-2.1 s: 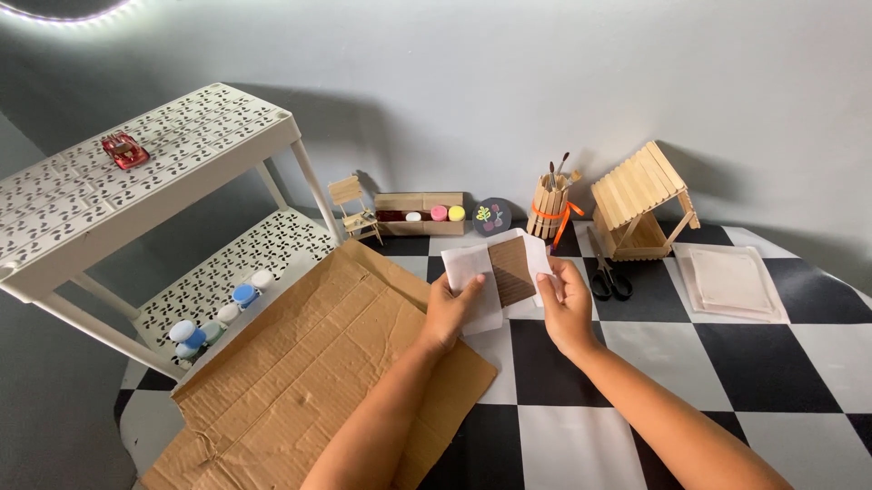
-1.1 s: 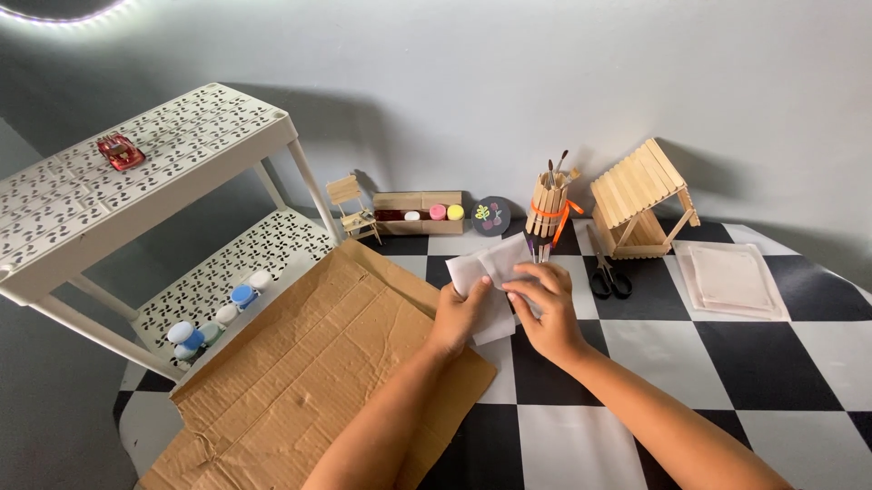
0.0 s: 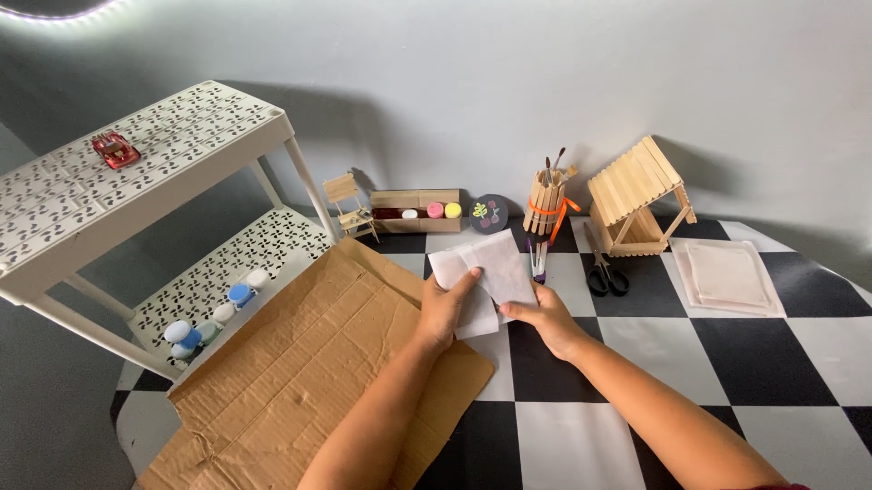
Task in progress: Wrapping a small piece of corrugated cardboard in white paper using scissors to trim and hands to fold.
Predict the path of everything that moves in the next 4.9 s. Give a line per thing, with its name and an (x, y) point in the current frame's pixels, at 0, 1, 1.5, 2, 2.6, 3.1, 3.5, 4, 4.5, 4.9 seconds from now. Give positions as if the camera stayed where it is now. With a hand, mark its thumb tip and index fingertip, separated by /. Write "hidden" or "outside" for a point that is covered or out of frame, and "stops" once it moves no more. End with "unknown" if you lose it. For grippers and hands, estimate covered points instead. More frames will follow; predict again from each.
white paper wrap with cardboard inside: (484, 278) (500, 270) (454, 245) (453, 245) (487, 257) (494, 262) (482, 258) (482, 257) (495, 282) (506, 325)
small purple stapler: (538, 259) (538, 266) (537, 268) (527, 276) (498, 310) (500, 316) (521, 298) (525, 295) (558, 283) (543, 290)
left hand: (488, 263)/(474, 270) (489, 283)/(479, 269) (452, 259)/(436, 257) (455, 257)/(434, 258) (486, 280)/(468, 262) (492, 285)/(474, 264) (476, 276)/(459, 258) (477, 275)/(459, 257) (481, 283)/(475, 264) (494, 319)/(495, 293)
right hand: (494, 307)/(497, 295) (567, 251)/(546, 257) (537, 277)/(549, 284) (520, 289)/(529, 274) (490, 306)/(493, 316) (490, 317)/(499, 333) (511, 287)/(514, 303) (517, 281)/(519, 293) (563, 251)/(547, 265) (523, 302)/(522, 297)

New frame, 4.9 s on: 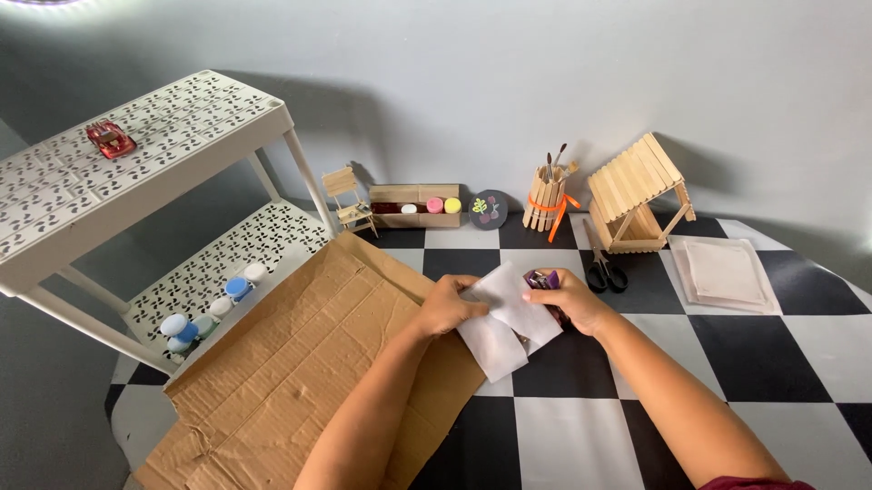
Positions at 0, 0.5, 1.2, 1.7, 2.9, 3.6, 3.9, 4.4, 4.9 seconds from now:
white paper wrap with cardboard inside: (505, 320) (509, 252) (482, 237) (492, 242) (487, 247) (478, 242) (475, 247) (497, 298) (502, 254)
small purple stapler: (544, 284) (559, 281) (515, 291) (510, 299) (528, 291) (531, 269) (560, 265) (573, 271) (573, 271)
left hand: (493, 314)/(495, 288) (492, 281)/(480, 253) (482, 268)/(468, 255) (488, 275)/(474, 265) (480, 276)/(469, 262) (461, 258)/(457, 250) (449, 249)/(443, 243) (489, 271)/(480, 265) (478, 280)/(477, 267)
right hand: (522, 297)/(521, 291) (530, 268)/(543, 272) (499, 291)/(498, 297) (502, 287)/(505, 310) (523, 266)/(522, 288) (521, 264)/(524, 274) (545, 267)/(562, 236) (526, 272)/(523, 258) (552, 255)/(572, 232)

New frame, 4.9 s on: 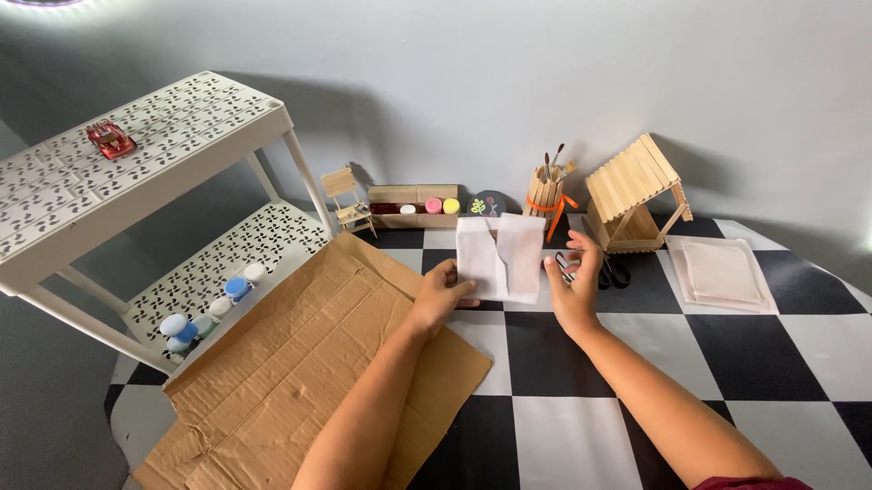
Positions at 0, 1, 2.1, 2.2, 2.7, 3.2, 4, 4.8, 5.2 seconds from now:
white paper wrap with cardboard inside: (500, 257) (498, 257) (500, 259) (501, 259) (508, 262) (507, 259) (495, 247) (496, 235) (508, 243)
small purple stapler: (564, 268) (564, 268) (564, 268) (564, 268) (564, 268) (564, 268) (564, 268) (506, 294) (512, 295)
left hand: (476, 284)/(476, 270) (487, 298)/(478, 276) (494, 310)/(482, 290) (492, 311)/(482, 293) (496, 326)/(487, 299) (493, 308)/(487, 283) (483, 294)/(476, 280) (496, 284)/(482, 266) (502, 292)/(490, 273)
right hand: (551, 259)/(570, 235) (496, 308)/(493, 312) (491, 310)/(498, 305) (490, 311)/(498, 307) (497, 309)/(502, 305) (499, 304)/(501, 302) (520, 281)/(529, 264) (495, 299)/(498, 284) (501, 294)/(501, 293)

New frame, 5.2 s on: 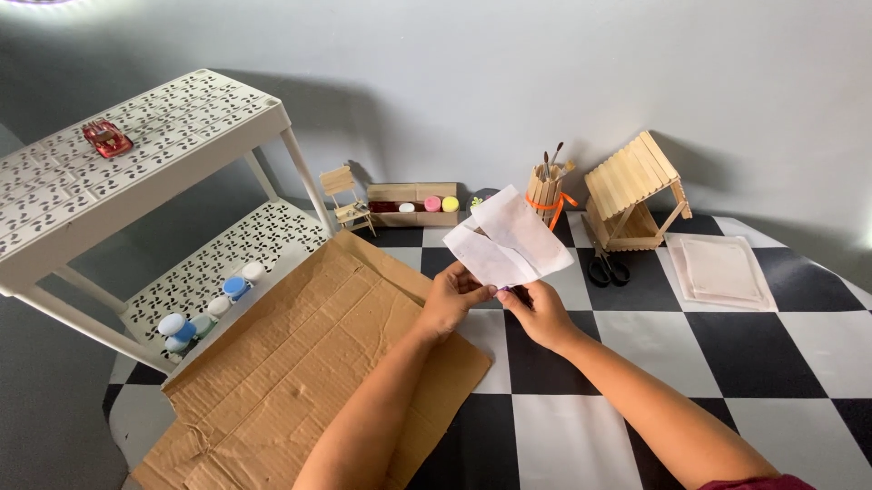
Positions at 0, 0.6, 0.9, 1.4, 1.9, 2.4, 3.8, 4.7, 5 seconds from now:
white paper wrap with cardboard inside: (508, 241) (510, 242) (511, 242) (506, 246) (471, 233) (493, 247) (484, 260) stops
small purple stapler: (512, 293) (514, 294) (515, 295) (509, 298) (530, 287) (574, 299) stops
left hand: (502, 290)/(490, 271) (504, 294)/(494, 276) (499, 294)/(490, 275) (481, 269)/(479, 271) (443, 255)/(445, 247) (467, 275)/(465, 257) (497, 307)/(488, 275) (501, 297)/(485, 275) (503, 300)/(490, 275)
right hand: (500, 292)/(501, 291) (498, 291)/(502, 299) (502, 286)/(510, 304) (490, 294)/(493, 274) (520, 289)/(527, 257) (502, 292)/(499, 281) (497, 297)/(502, 299) stops

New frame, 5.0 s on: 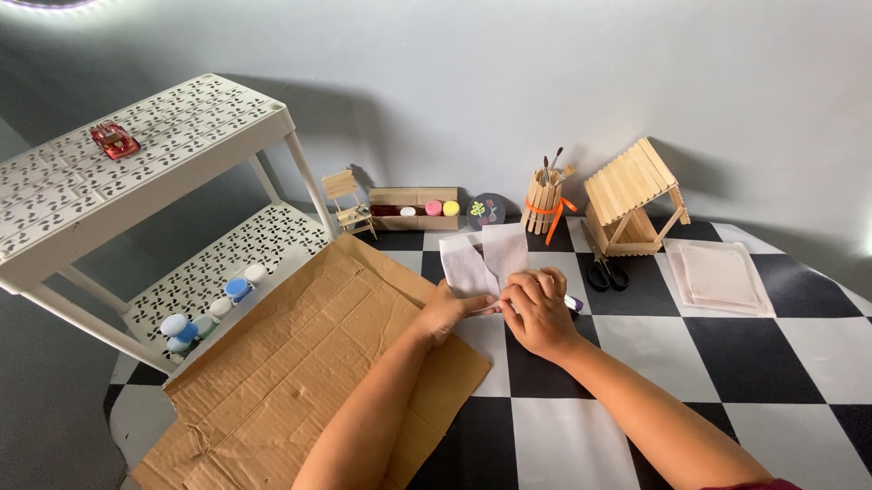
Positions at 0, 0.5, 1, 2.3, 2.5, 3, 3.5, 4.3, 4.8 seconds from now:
white paper wrap with cardboard inside: (485, 264) (487, 267) (460, 251) (468, 257) (473, 259) (483, 264) (476, 259) (478, 255) (487, 245)
left hand: (504, 305)/(490, 279) (508, 304)/(494, 285) (476, 281)/(456, 260) (486, 292)/(463, 272) (495, 298)/(473, 275) (510, 303)/(488, 279) (505, 299)/(475, 272) (492, 299)/(469, 274) (500, 281)/(490, 276)
right hand: (498, 299)/(506, 302) (507, 297)/(511, 293) (521, 282)/(516, 279) (507, 296)/(505, 289) (493, 306)/(494, 299) (499, 300)/(505, 302) (500, 298)/(512, 287) (516, 288)/(528, 279) (509, 290)/(519, 285)

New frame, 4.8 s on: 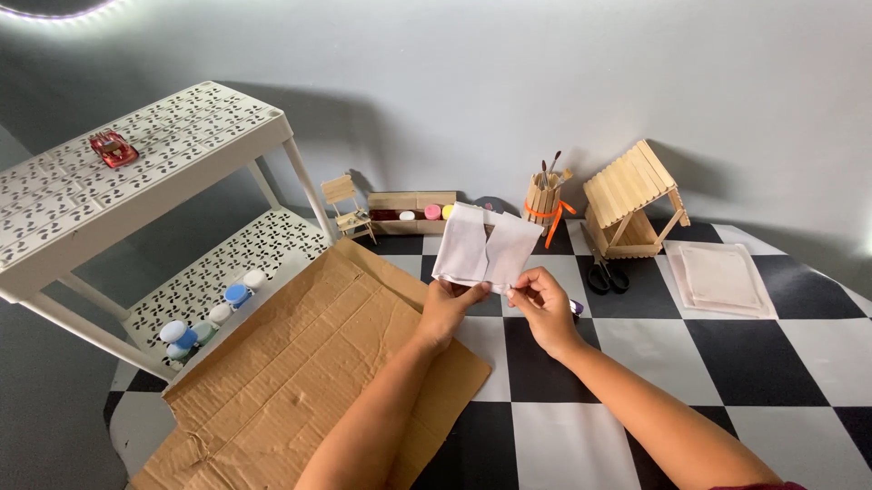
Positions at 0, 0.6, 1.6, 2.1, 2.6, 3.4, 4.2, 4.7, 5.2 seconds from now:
white paper wrap with cardboard inside: (485, 248) (479, 252) (465, 246) (477, 252) (482, 256) (473, 251) (489, 277) (502, 268) (504, 273)
small purple stapler: (576, 309) (576, 309) (510, 291) (515, 297) (515, 300) (509, 295) (573, 286) stops
left hand: (498, 284)/(488, 278) (506, 287)/(474, 269) (493, 271)/(479, 275) (500, 282)/(487, 284) (501, 284)/(489, 285) (497, 277)/(484, 272) (462, 268)/(449, 248) (490, 302)/(481, 267) (491, 309)/(482, 268)
right hand: (508, 293)/(517, 287) (508, 290)/(513, 292) (496, 292)/(497, 276) (511, 285)/(504, 272) (509, 286)/(503, 280) (496, 294)/(497, 286) (521, 295)/(503, 289) (513, 295)/(505, 294) (498, 310)/(500, 311)

